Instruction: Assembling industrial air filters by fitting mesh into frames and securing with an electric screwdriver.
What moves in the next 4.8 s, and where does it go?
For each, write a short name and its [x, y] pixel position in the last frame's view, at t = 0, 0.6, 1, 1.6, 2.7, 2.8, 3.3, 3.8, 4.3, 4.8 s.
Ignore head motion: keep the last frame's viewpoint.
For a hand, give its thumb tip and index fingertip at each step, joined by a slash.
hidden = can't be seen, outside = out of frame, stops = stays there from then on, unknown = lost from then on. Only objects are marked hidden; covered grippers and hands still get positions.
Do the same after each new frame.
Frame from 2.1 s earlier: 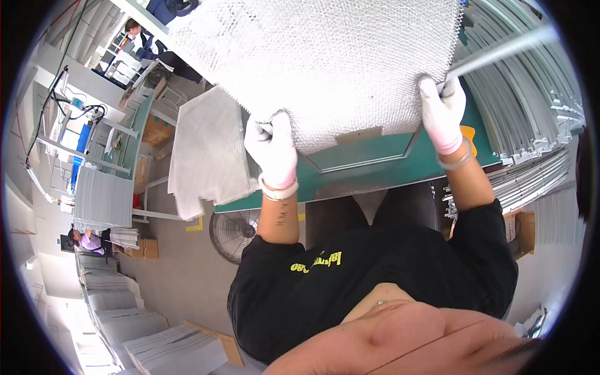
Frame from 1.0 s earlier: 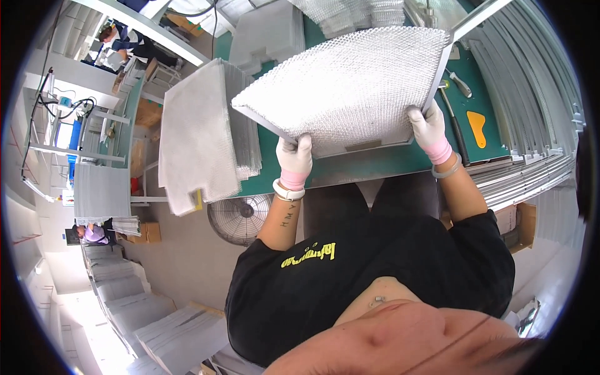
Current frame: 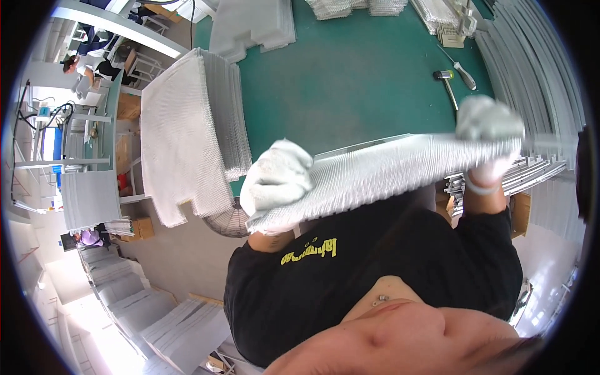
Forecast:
aluminium-framed mesh filter: [380, 171] [388, 226] [378, 136] [384, 217] [392, 164] [372, 107] [349, 89] [363, 102] [381, 122] [377, 117]
left hand: [289, 215]/[300, 193] [365, 178]/[366, 150] [275, 203]/[274, 177] [319, 166]/[329, 151] [238, 238]/[287, 209] [271, 147]/[255, 136] [257, 110]/[224, 99] [276, 127]/[252, 108] [297, 163]/[285, 145] [278, 131]/[273, 119]
right hand: [491, 155]/[481, 142] [466, 242]/[482, 226] [487, 117]/[473, 96] [484, 241]/[471, 225] [467, 131]/[467, 121] [434, 81]/[441, 45] [389, 125]/[404, 98] [426, 97]/[422, 85] [486, 105]/[469, 87] [475, 84]/[524, 39]

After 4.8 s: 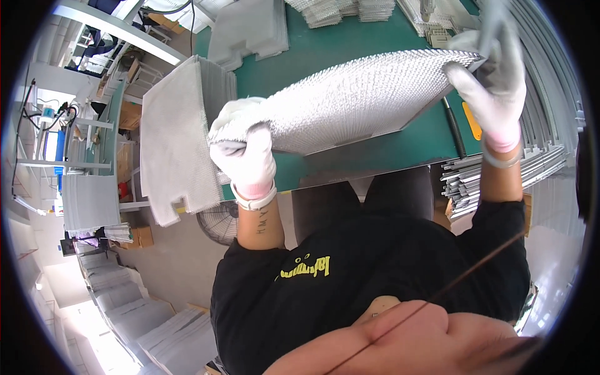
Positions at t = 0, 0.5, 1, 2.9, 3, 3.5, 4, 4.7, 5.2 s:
aluminium-framed mesh filter: [354, 103] [340, 121] [329, 117] [302, 125] [322, 104] [340, 81] [342, 138] [352, 146] [352, 148]
grey-handled screwdriver: [452, 69] [452, 69] [452, 69] [452, 69] [452, 69] [452, 69] [470, 81] [409, 132] [411, 133]
left hand: [264, 122]/[259, 111] [271, 134]/[257, 116] [269, 114]/[255, 92] [255, 96]/[225, 83] [245, 95]/[214, 80] [218, 55]/[199, 41] [267, 81]/[261, 75] [281, 91]/[276, 85] [280, 90]/[276, 83]
right hand: [455, 69]/[495, 13] [439, 87]/[417, 85] [387, 79]/[347, 69] [293, 83]/[262, 67] [322, 21]/[265, 3] [464, 83]/[463, 67] [469, 92]/[473, 75] [421, 125]/[419, 117] [426, 130]/[425, 120]

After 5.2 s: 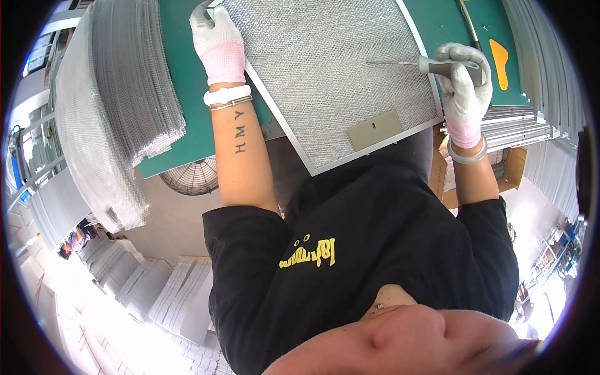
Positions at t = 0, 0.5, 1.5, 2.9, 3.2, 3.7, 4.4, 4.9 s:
grey-handled screwdriver: [431, 66] [426, 71] [425, 71] [412, 35] [415, 57] [425, 72] [413, 79] [421, 80]
left hand: [217, 6]/outside [217, 7]/[212, 1] [220, 6]/outside [230, 4]/outside [224, 4]/outside [227, 5]/outside stops
right hand: [454, 66]/[455, 52] [443, 73]/[449, 59] [443, 74]/[446, 57] [419, 12]/[411, 10] [440, 36]/[430, 26] [446, 68]/[448, 51] [413, 69]/[419, 59] [445, 72]/[442, 55]

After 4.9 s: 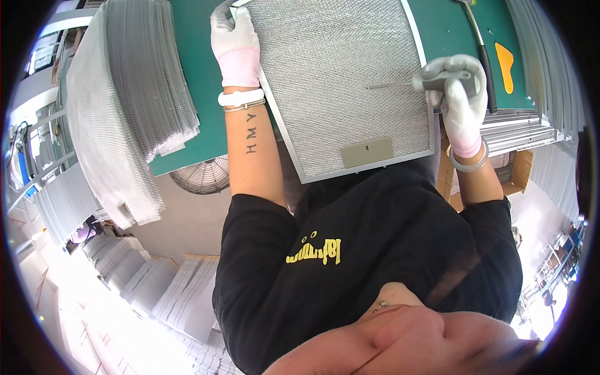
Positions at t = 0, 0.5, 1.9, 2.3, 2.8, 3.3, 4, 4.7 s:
aluminium-framed mesh filter: [341, 82] [340, 85] [341, 85] [340, 85] [341, 85] [338, 84] [513, 353] [375, 71]
grey-handled screwdriver: [427, 83] [418, 66] [422, 76] [416, 95] [421, 59] [448, 68] [509, 110] [492, 122]
right hand: [450, 75]/[447, 59] [439, 50]/[426, 47] [443, 50]/[432, 45] [428, 88]/[430, 69] [432, 32]/[421, 35] [476, 63]/[464, 51] [522, 118]/[515, 104] [505, 124]/[500, 110]

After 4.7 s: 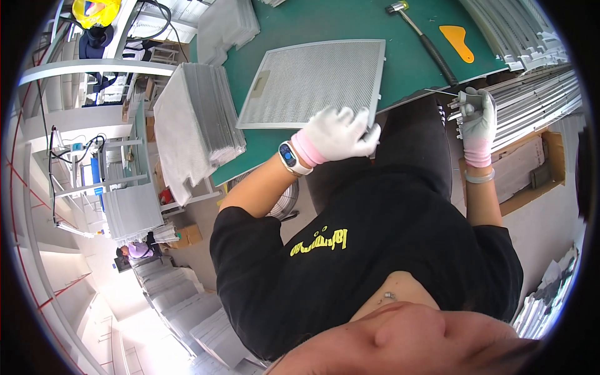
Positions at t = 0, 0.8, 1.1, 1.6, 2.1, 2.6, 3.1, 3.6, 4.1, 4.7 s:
aluminium-framed mesh filter: [317, 82] [313, 70] [249, 47] [251, 45] [215, 60] [233, 80] [153, 139] [200, 95] [272, 51] [274, 41]
grey-handled screwdriver: [463, 97] [462, 95] [463, 97] [462, 96] [464, 84] [434, 22] stops
black-handled mallet: [425, 40] [425, 40] [425, 40] [425, 40] [425, 40] [425, 40] [425, 40] [425, 40] [425, 40] [450, 35]
left hand: [354, 120]/[363, 119] [349, 120]/[354, 120] [258, 79]/[263, 75] [262, 96]/[261, 92] [169, 120]/[155, 129] [133, 141]/[127, 139] [116, 239]/[110, 235] [124, 172]/[117, 170] [314, 7]/outside outside
right hand: [488, 97]/[480, 87] [487, 97]/[479, 88] [489, 99]/[481, 90] [487, 98]/[479, 88] [488, 86]/[483, 76] [393, 36]/[388, 22] [298, 56]/[295, 53] [334, 133]/[337, 128] [447, 60]/[443, 40] [441, 51]/[437, 32]

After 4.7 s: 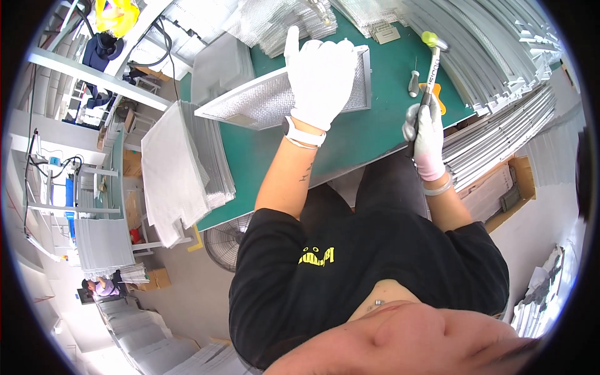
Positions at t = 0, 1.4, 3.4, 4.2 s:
aluminium-framed mesh filter: [281, 96] [273, 95] [269, 90] [268, 87]
black-handled mallet: [427, 92] [413, 68] [392, 95] [392, 95]
electric screwdriver with screw feeder: hidden hidden [297, 14] [322, 14]
left hand: [351, 53]/[347, 49] [361, 54]/[339, 36] [358, 57]/[354, 57] [366, 57]/[357, 53]
right hand: [420, 108]/[417, 91] [454, 81]/[439, 46] outside outside

